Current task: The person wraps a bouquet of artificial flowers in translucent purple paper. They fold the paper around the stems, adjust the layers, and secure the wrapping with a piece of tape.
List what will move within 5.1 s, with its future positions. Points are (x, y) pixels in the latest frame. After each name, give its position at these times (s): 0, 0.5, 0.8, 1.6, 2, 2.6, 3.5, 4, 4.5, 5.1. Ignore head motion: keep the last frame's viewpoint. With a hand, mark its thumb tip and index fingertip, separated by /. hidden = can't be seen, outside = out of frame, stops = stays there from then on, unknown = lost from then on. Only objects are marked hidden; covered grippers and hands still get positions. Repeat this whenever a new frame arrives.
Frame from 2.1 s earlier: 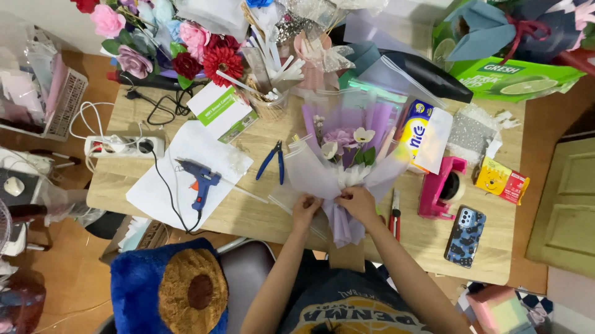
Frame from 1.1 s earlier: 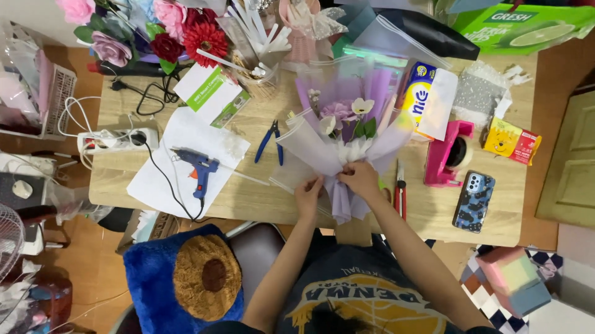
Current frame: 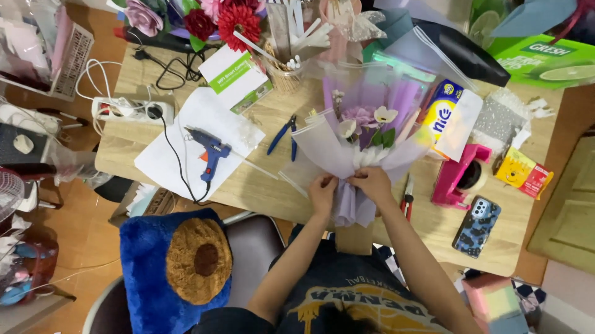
left hand: (336, 175)/(334, 175) (338, 177)/(334, 176) (337, 174)/(335, 174) (344, 180)/(342, 179) (342, 179)/(339, 178) (355, 181)/(343, 179) stops
right hand: (345, 180)/(352, 177) (345, 180)/(352, 177) (345, 179)/(353, 177) (350, 177)/(353, 177) (354, 177)/(358, 177) (350, 176)/(356, 178) (345, 129)/(342, 112) (319, 121)/(321, 111) (341, 114)/(346, 106) (456, 207)/(461, 204)

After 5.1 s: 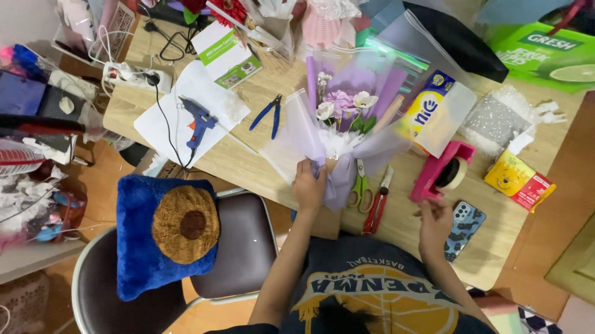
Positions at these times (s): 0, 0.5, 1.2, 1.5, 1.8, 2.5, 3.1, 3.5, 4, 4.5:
pink tape dispenser: (443, 173) (443, 173) (443, 173) (443, 173) (443, 173) (445, 176) (445, 174) (450, 160) stops
piece of clear tape: hidden hidden hidden hidden hidden (424, 202) (421, 198) (409, 200) (319, 166) (311, 160)
right hand: (422, 202)/(429, 201) (438, 196)/(440, 197) (447, 192)/(439, 204) (443, 202)/(437, 201) (432, 207)/(421, 222) (424, 208)/(419, 218) (424, 200)/(419, 208) (409, 201)/(400, 211) (320, 170)/(320, 167) (309, 162)/(315, 163)

